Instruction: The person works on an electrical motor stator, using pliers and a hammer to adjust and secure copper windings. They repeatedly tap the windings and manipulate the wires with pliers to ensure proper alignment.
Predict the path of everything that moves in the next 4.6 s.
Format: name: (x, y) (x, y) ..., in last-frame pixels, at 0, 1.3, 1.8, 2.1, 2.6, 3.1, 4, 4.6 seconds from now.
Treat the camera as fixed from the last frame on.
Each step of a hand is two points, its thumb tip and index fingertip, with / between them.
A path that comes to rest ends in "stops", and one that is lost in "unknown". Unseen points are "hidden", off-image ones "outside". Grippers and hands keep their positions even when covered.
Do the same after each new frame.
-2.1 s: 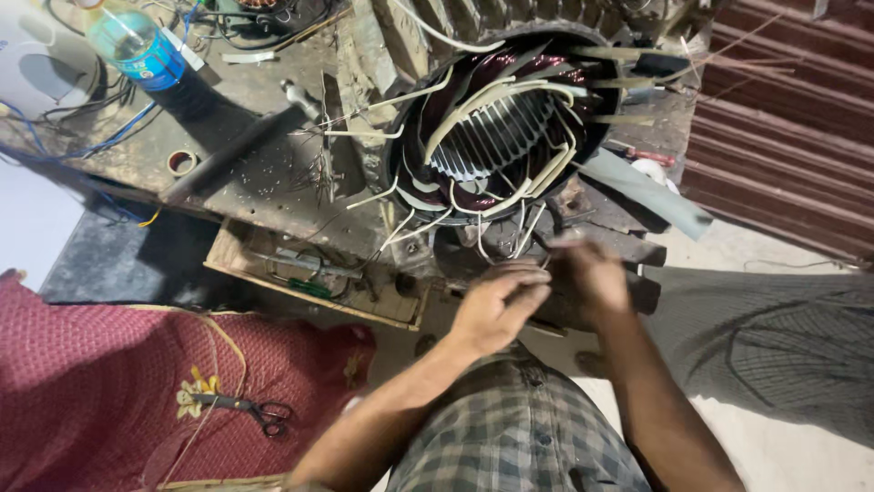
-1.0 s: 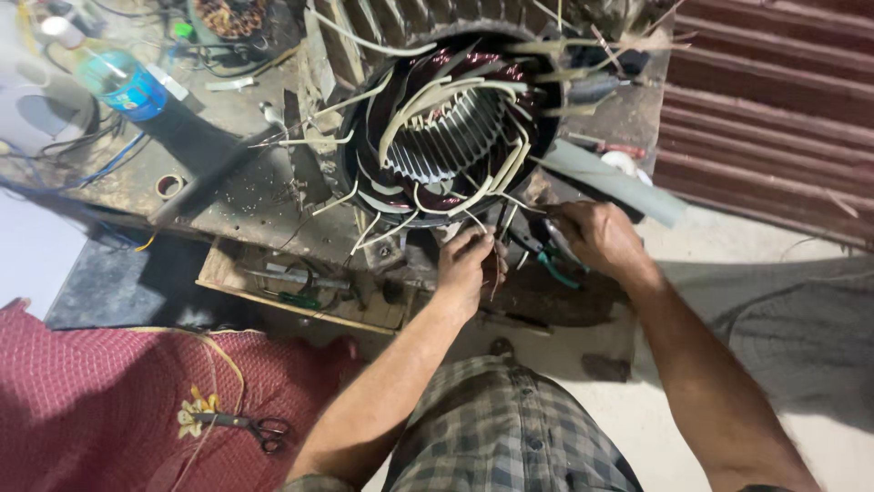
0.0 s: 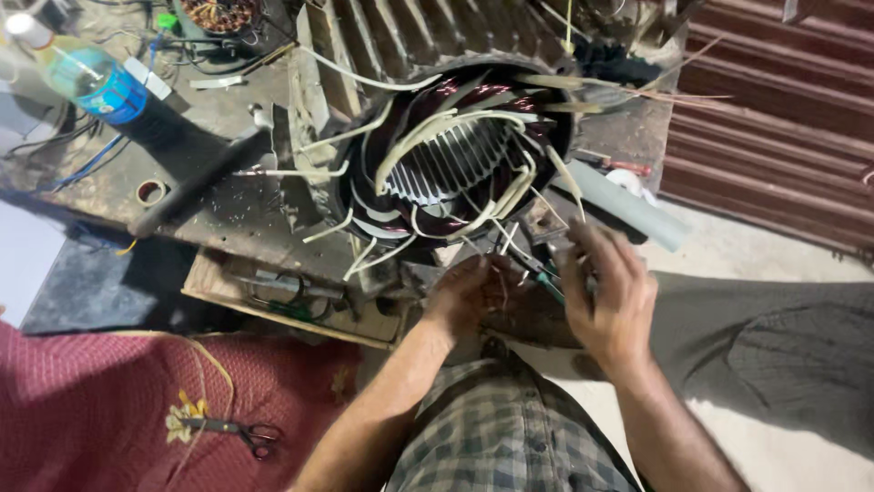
cream-sleeved copper lead wire: (565, 175) (495, 204) (498, 203) (486, 195) (474, 195) (474, 195) (495, 206) (492, 202)
left hand: (481, 257)/(504, 262) (498, 254)/(525, 258) (505, 254)/(527, 263) (501, 250)/(521, 254) (505, 251)/(524, 250) (500, 251)/(519, 253) (503, 263)/(515, 262) (499, 257)/(514, 254)
right hand: (560, 251)/(569, 222) (485, 304)/(504, 273) (498, 313)/(500, 300) (513, 279)/(526, 254) (492, 273)/(501, 261) (500, 267)/(510, 253) (482, 300)/(505, 285) (504, 285)/(519, 267)

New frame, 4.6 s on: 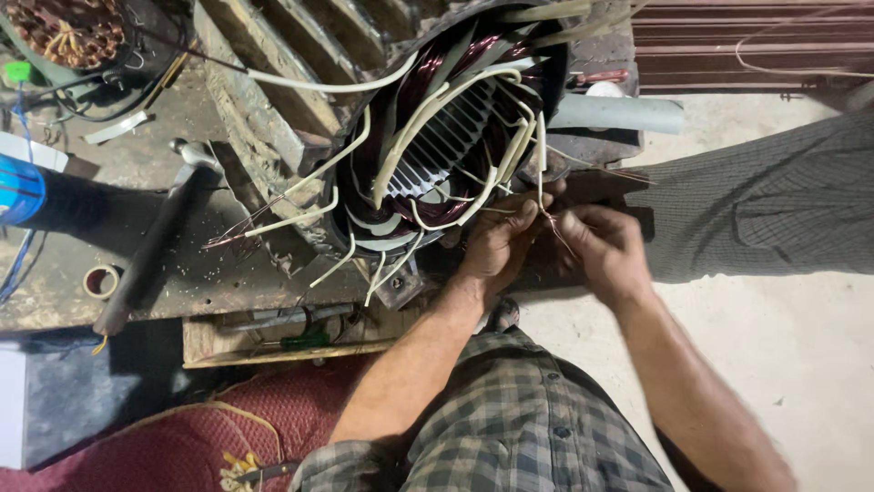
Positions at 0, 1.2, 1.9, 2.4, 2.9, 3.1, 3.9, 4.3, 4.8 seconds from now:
cream-sleeved copper lead wire: (542, 153) (541, 156) (549, 154) (545, 154) (526, 131) (528, 127) (530, 138) (537, 145) (523, 156)
cream-sleeved copper lead wire: hidden hidden hidden (595, 24) (595, 24) (607, 17) (593, 52) (567, 66) (557, 79)
bunch of sleeved copper wire ends: (504, 191) (514, 195) (532, 192) (542, 216) (565, 215) (575, 213) (561, 200) (562, 209) (524, 223)
left hand: (529, 207)/(545, 199) (532, 211)/(550, 204) (533, 208)/(551, 202) (538, 224)/(552, 203) (513, 186)/(515, 169) (535, 177)/(548, 171) (556, 224)/(573, 193) (566, 177)/(565, 153) (554, 159)/(556, 138)
right hand: (551, 236)/(555, 210) (562, 242)/(564, 231) (567, 244)/(573, 231) (563, 240)/(558, 242) (686, 105)/(677, 71) (646, 48)/outside (696, 79)/(703, 72) (632, 129)/(631, 121) (578, 163)/(570, 150)

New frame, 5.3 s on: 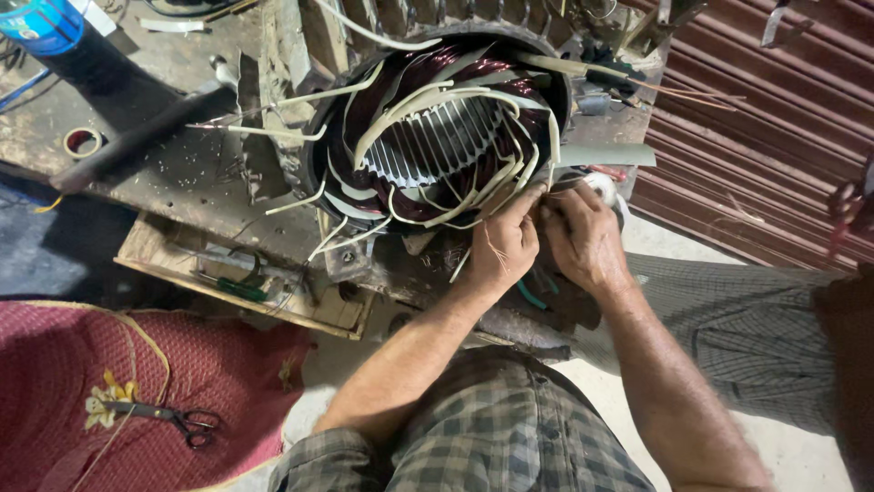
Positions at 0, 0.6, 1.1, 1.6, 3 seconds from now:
cream-sleeved copper lead wire: (516, 184) (530, 167) (537, 163) stops
right hand: (555, 217)/(552, 201) (555, 198)/(544, 203) (568, 213)/(587, 201) (554, 212)/(557, 198) (553, 223)/(559, 212)

